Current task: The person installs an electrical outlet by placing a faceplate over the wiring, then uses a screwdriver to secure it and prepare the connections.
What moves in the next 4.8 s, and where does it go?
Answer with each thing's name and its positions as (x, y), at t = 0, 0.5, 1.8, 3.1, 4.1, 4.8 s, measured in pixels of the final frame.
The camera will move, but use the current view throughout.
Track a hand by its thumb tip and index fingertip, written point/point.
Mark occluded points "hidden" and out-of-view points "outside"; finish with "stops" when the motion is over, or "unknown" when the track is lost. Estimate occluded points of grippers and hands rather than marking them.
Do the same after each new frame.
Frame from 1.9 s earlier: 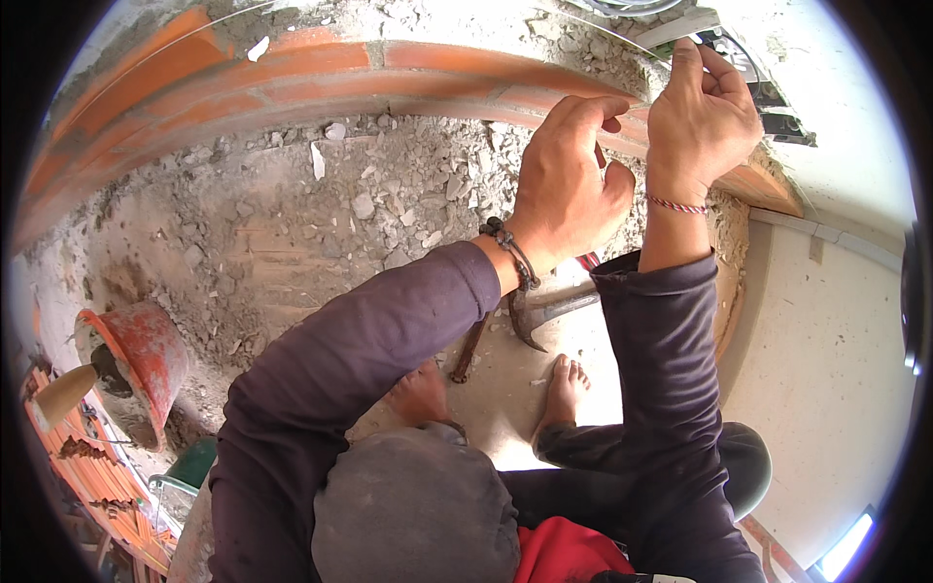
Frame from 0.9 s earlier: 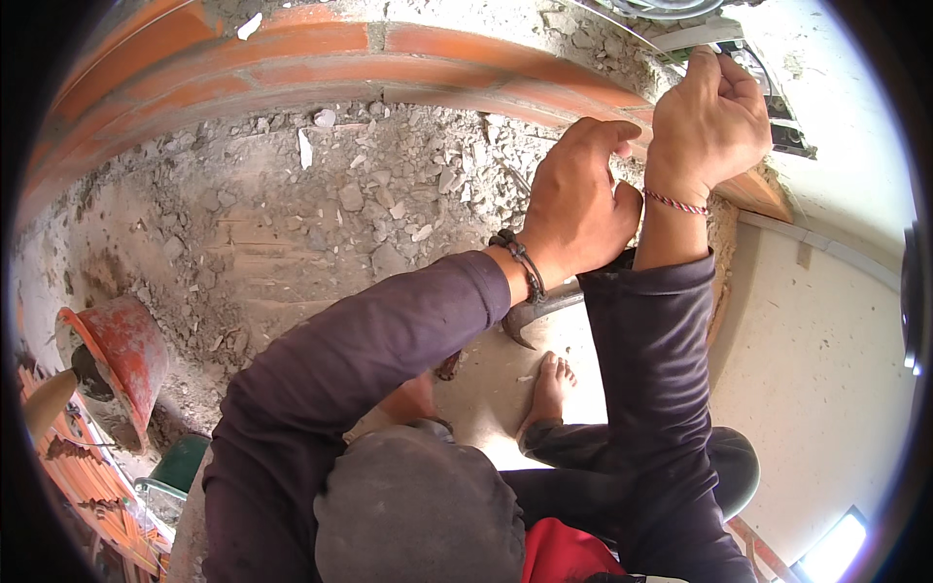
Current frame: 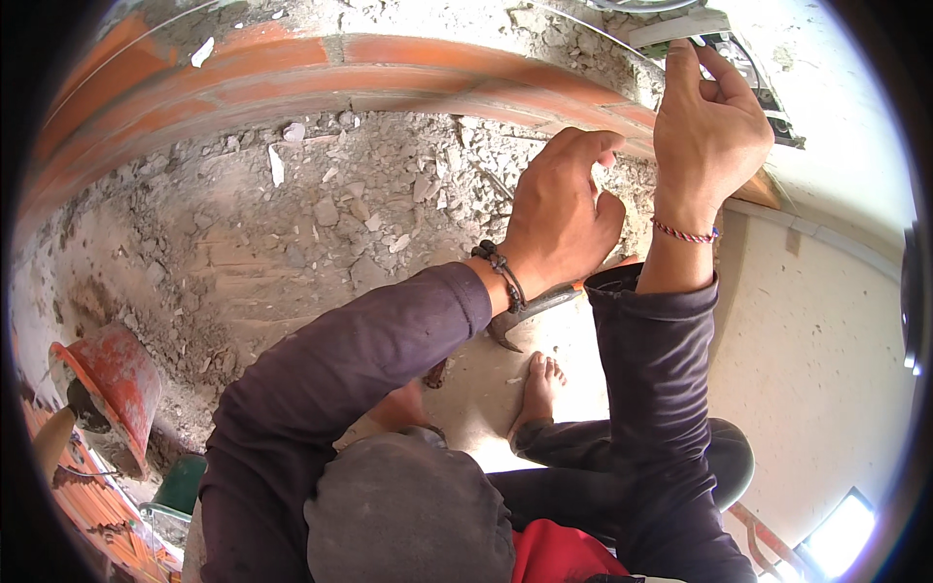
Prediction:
white and green electrical outlet: (695, 44) (693, 43) (720, 55) (629, 25) hidden (663, 46)
left hand: (599, 194)/(615, 141) (605, 199)/(622, 149) (711, 130)/(699, 64) (731, 43)/(730, 27) (734, 42)/(734, 32) (737, 45)/(736, 36)
right hand: (676, 44)/(696, 58) (672, 39)/(688, 56) (759, 64)/(761, 77) (610, 47)/(597, 14) (629, 43)/outside (610, 55)/(599, 9)

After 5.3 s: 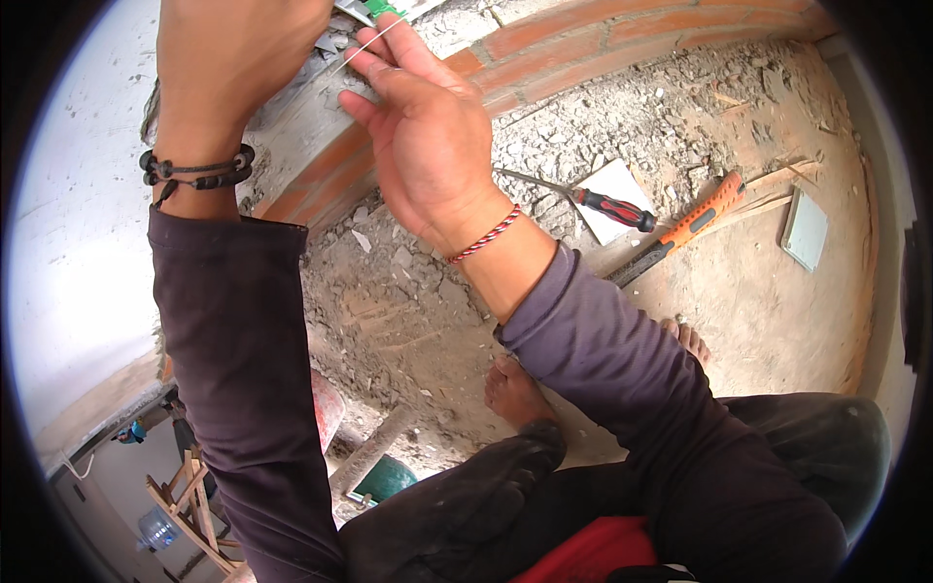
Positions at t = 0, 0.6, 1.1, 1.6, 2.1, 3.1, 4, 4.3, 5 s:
red and black screwdriver: (585, 197) (585, 197) (585, 197) (585, 197) (585, 197) (553, 165) (459, 103) (459, 101) (469, 98)
white and green electrical outlet: (379, 6) (381, 6) (376, 11) (380, 16) (384, 20) (395, 32) hidden hidden (383, 36)
right hand: (372, 68)/(369, 25) (381, 69)/(373, 26) (373, 55)/(373, 23) (391, 31)/(403, 7) (395, 16)/outside (539, 163)/(540, 158) (451, 90)/(450, 91) (442, 87)/(431, 83) (450, 87)/(439, 82)

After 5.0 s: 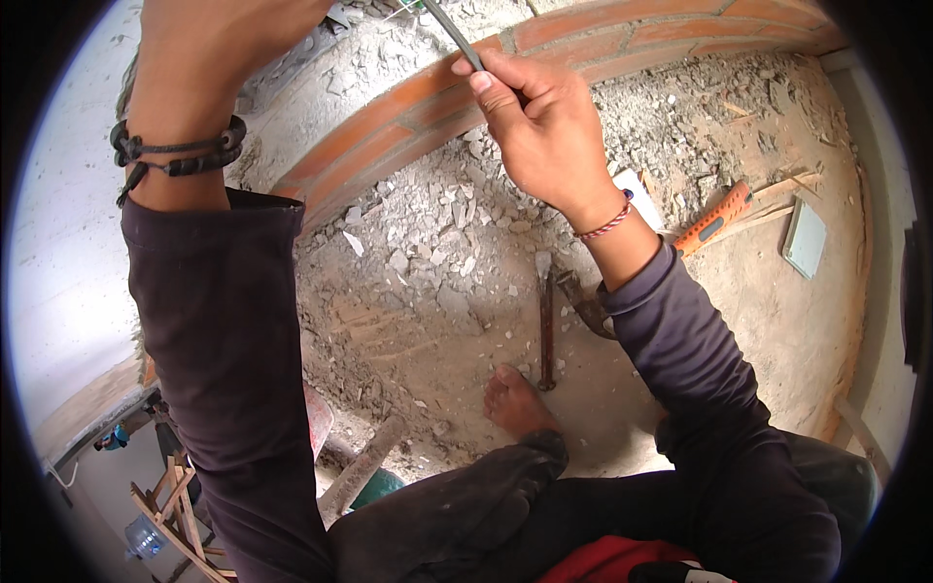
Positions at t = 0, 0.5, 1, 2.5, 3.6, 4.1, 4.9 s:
red and black screwdriver: (493, 87) (498, 83) (557, 123) (576, 162) stops
white and green electrical outlet: (411, 4) outside outside outside outside outside outside
left hand: outside outside outside (473, 49)/outside (475, 36)/(452, 7) (490, 43)/(465, 15) (489, 30)/outside
right hand: (467, 76)/(452, 71) (470, 73)/(452, 70) (523, 123)/(521, 124) outside outside outside outside

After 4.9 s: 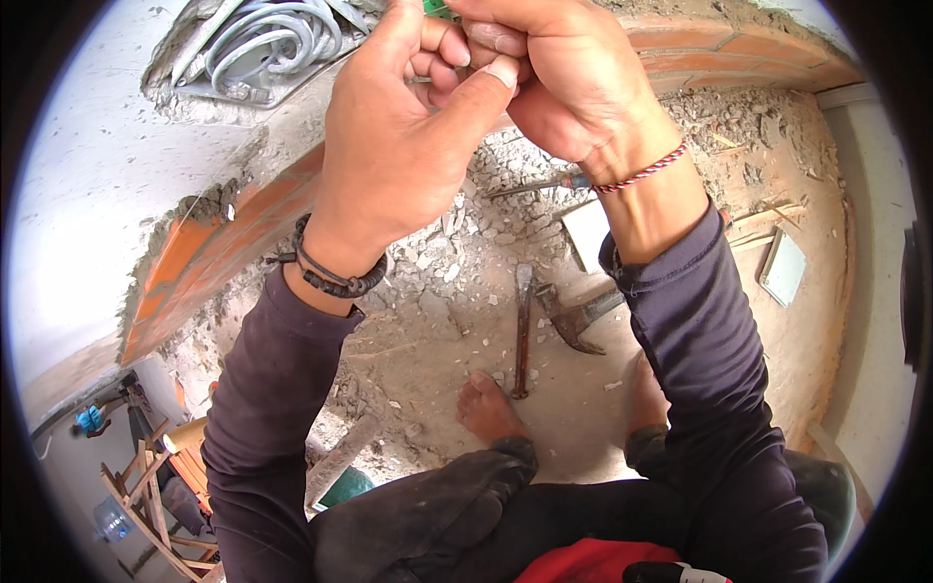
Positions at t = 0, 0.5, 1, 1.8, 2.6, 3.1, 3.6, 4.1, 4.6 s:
left hand: (500, 57)/(482, 21) (504, 78)/(484, 36) (525, 89)/outside (497, 74)/(413, 12) (522, 70)/outside (501, 64)/(457, 3) (510, 80)/outside (513, 74)/outside (513, 95)/outside
right hand: outside (469, 11)/outside (452, 6)/(415, 36) (448, 18)/outside (433, 13)/(401, 32) (442, 8)/outside (451, 10)/outside (445, 10)/outside (455, 14)/(432, 2)

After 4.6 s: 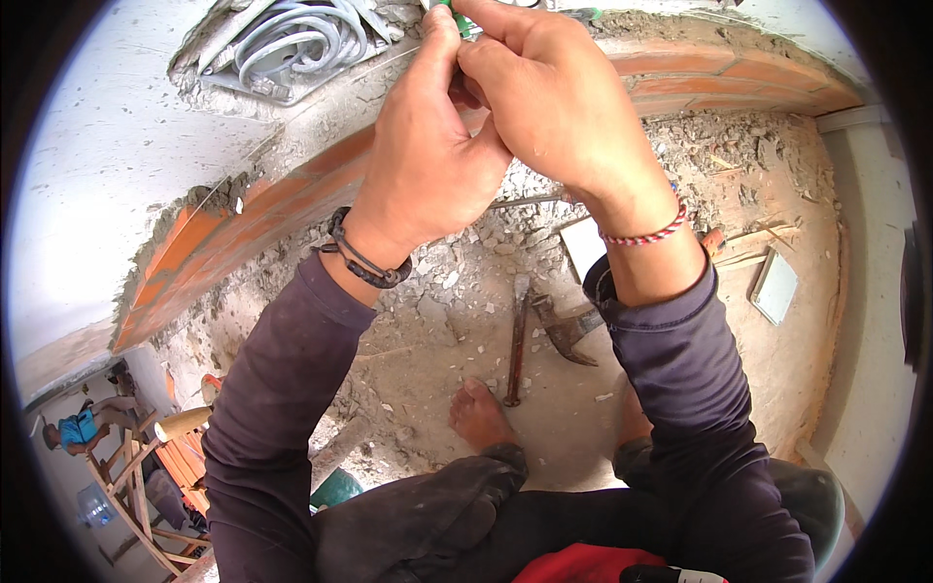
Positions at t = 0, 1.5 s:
left hand: (525, 112)/(456, 6) (510, 144)/(453, 55)
right hand: (479, 32)/(455, 17) (518, 48)/(496, 36)

